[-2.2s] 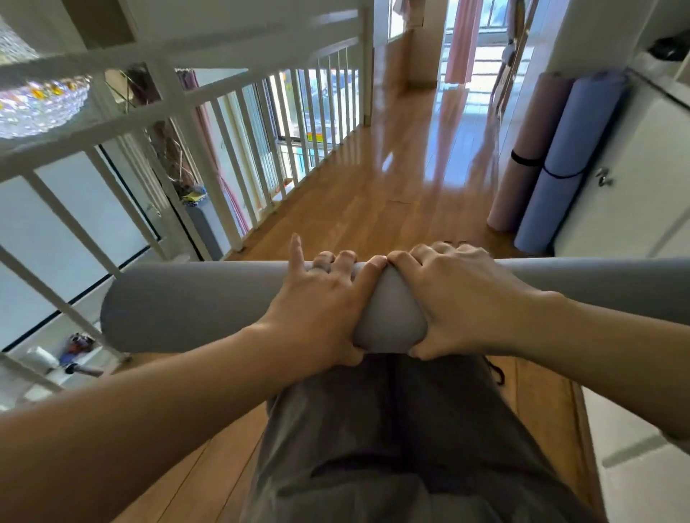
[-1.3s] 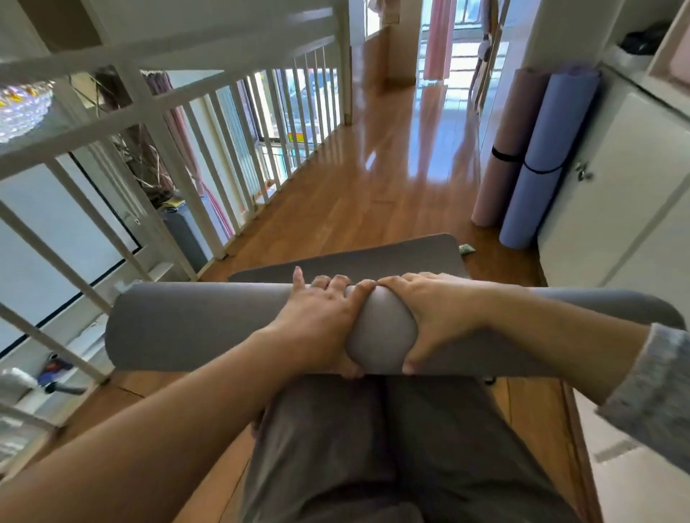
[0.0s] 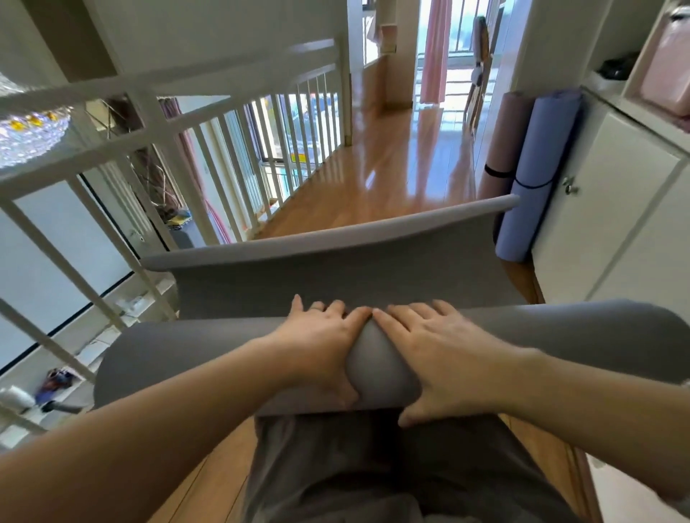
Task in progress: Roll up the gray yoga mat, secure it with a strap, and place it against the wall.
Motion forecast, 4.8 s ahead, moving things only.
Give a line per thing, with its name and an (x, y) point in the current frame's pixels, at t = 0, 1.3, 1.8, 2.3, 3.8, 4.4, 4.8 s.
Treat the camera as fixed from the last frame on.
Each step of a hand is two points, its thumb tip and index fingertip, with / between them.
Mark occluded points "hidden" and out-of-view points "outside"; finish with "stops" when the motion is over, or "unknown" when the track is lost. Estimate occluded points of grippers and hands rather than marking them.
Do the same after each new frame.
gray yoga mat: (383, 350) (373, 309) (378, 327) (375, 311) (378, 303) (380, 283) (359, 274)
left hand: (365, 394)/(375, 301) (367, 345)/(366, 259) (373, 368)/(372, 276) (361, 348)/(363, 268) (355, 336)/(355, 261) (351, 305)/(356, 246) (343, 290)/(316, 232)
right hand: (395, 410)/(367, 299) (385, 345)/(367, 279) (382, 363)/(364, 290) (389, 368)/(380, 278) (382, 252)/(374, 245) (363, 247)/(360, 230) (353, 290)/(361, 250)

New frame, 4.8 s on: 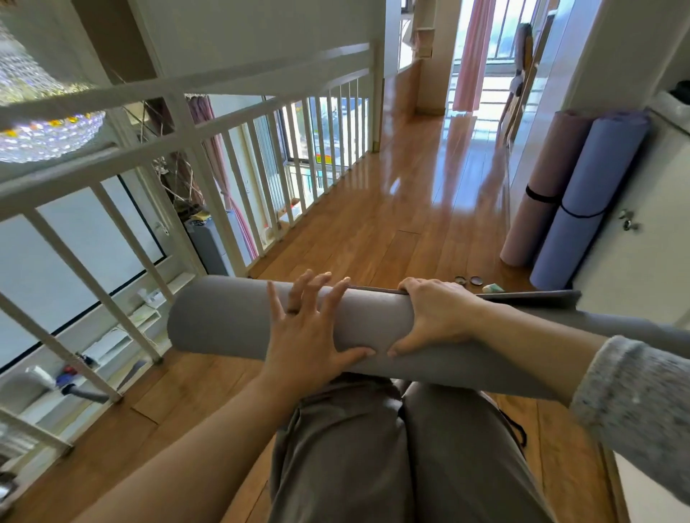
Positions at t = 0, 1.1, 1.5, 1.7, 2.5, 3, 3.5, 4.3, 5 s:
gray yoga mat: (394, 331) (402, 231) (404, 232) (399, 235) (403, 237) (396, 248) (398, 254) stops
left hand: (374, 351)/(347, 278) (368, 227)/(373, 250) (369, 231)/(377, 242) (367, 236)/(365, 237) (377, 179)/(378, 196) (388, 189)/(380, 198) (388, 220)/(386, 217) (395, 223)/(391, 226) (385, 223)/(382, 224)
right hand: (386, 352)/(396, 298) (442, 210)/(424, 246) (434, 220)/(426, 252) (435, 210)/(435, 204) (425, 170)/(428, 190) (421, 152)/(421, 196) (409, 213)/(415, 218) (405, 220)/(409, 234) (430, 227)/(418, 222)

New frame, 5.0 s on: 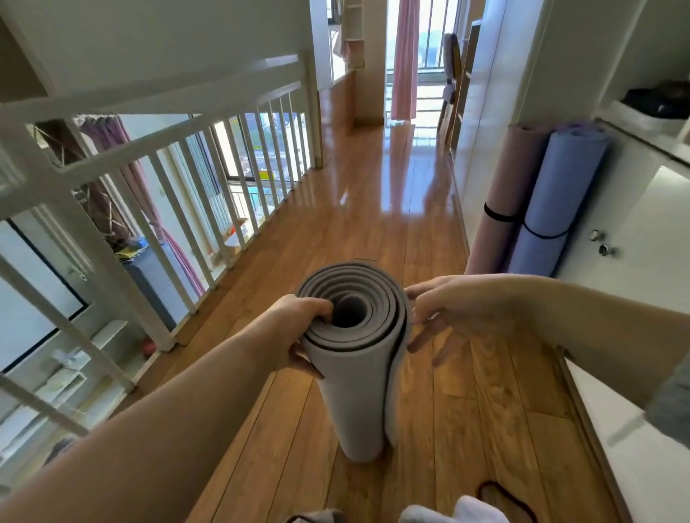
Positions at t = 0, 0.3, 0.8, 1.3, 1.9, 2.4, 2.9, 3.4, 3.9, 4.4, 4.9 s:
gray yoga mat: (358, 372) (360, 371) (363, 330) (363, 342) (368, 347) (369, 343) (367, 345) (364, 346) (373, 346) (378, 347) (379, 348)
left hand: (335, 318)/(330, 315) (342, 314)/(334, 310) (354, 262)/(343, 262) (398, 273)/(359, 228) (413, 266)/(381, 231) (408, 260)/(381, 229) (384, 256)/(371, 220) (357, 266)/(366, 248) (383, 265)/(387, 250) (384, 278)/(408, 259) (397, 271)/(416, 263)
right hand: (403, 329)/(382, 314) (365, 330)/(344, 255) (364, 251)/(363, 225) (362, 259)/(373, 241) (401, 282)/(392, 283) (403, 290)/(403, 301) (394, 296)/(393, 242) (388, 305)/(369, 248) (397, 313)/(383, 260) (401, 319)/(389, 267) (406, 324)/(396, 271)

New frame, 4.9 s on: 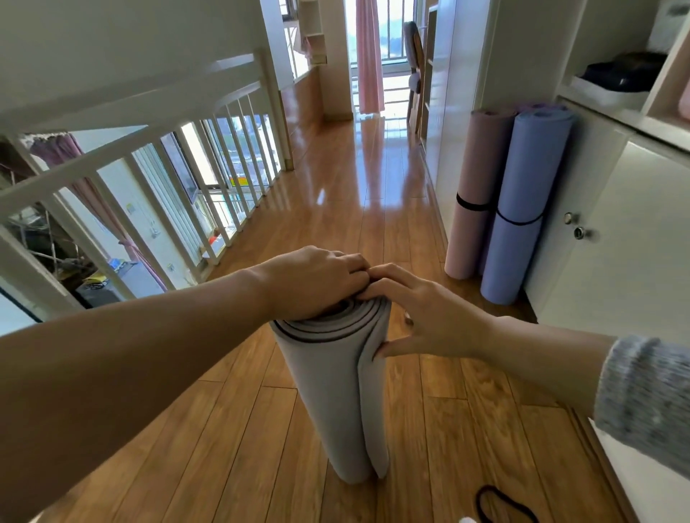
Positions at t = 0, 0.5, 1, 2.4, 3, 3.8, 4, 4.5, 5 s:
gray yoga mat: (341, 383) (342, 385) (352, 364) (360, 350) (369, 361) (380, 361) (384, 360) (437, 507) outside
black elastic loop strap: (506, 506) (506, 506) (506, 506) (506, 506) (506, 506) (471, 465) (469, 413) (592, 458) outside
left hand: (355, 289)/(377, 277) (354, 297)/(353, 291) (403, 328)/(360, 267) (360, 404)/(374, 381) (389, 419)/(410, 402) (421, 423)/(449, 413) (408, 408)/(431, 391) (435, 486)/(482, 427) outside
right hand: (369, 351)/(353, 290) (384, 356)/(366, 294) (370, 329)/(374, 250) (413, 403)/(393, 366) (452, 419)/(443, 402) (466, 471)/(470, 471) (460, 390)/(460, 395) (522, 362)/(523, 367) outside

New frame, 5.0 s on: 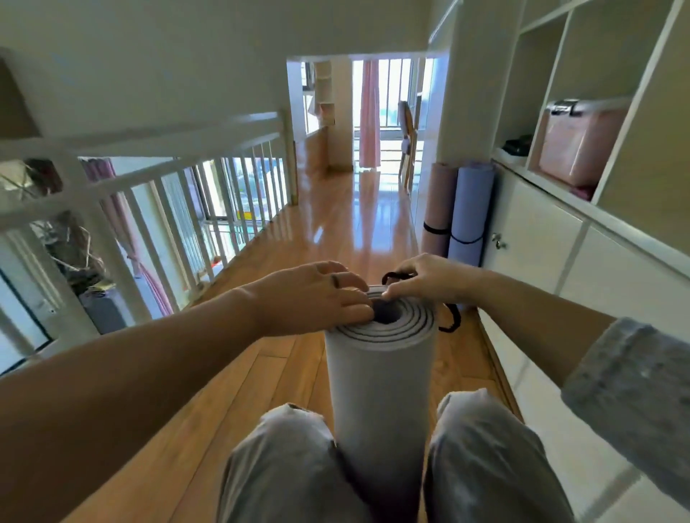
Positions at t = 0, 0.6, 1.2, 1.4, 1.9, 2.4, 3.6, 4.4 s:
black elastic loop strap: (431, 302) (386, 271) (356, 238) (363, 238) (350, 232) (363, 281) (356, 224) (341, 230)
left hand: (329, 321)/(368, 316) (337, 273)/(337, 239) (306, 209)/(308, 217) (328, 219)/(344, 235) (292, 194)/(300, 209) (349, 243)/(350, 249) (305, 210)/(316, 218) (267, 227)/(282, 223)
right hand: (376, 295)/(387, 293) (372, 237)/(362, 252) (388, 219)/(385, 233) (403, 187)/(419, 209) (382, 203)/(360, 224) (356, 224)/(350, 249) (407, 197)/(403, 203) (400, 207)/(397, 215)

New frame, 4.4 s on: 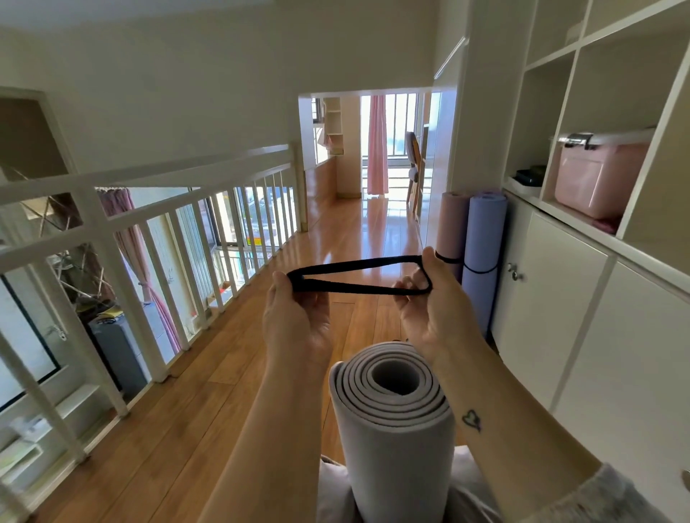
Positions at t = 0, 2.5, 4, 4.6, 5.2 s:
black elastic loop strap: (360, 276) (402, 417) (379, 389) (367, 359) (372, 397)
left hand: (282, 271)/(297, 267) (344, 450)/(332, 364) (339, 366)/(337, 355) (337, 355)/(328, 333) (352, 390)/(345, 365)
right hand: (421, 250)/(419, 259) (462, 448)/(411, 351) (409, 376)/(406, 349) (385, 356)/(386, 321) (391, 387)/(390, 385)

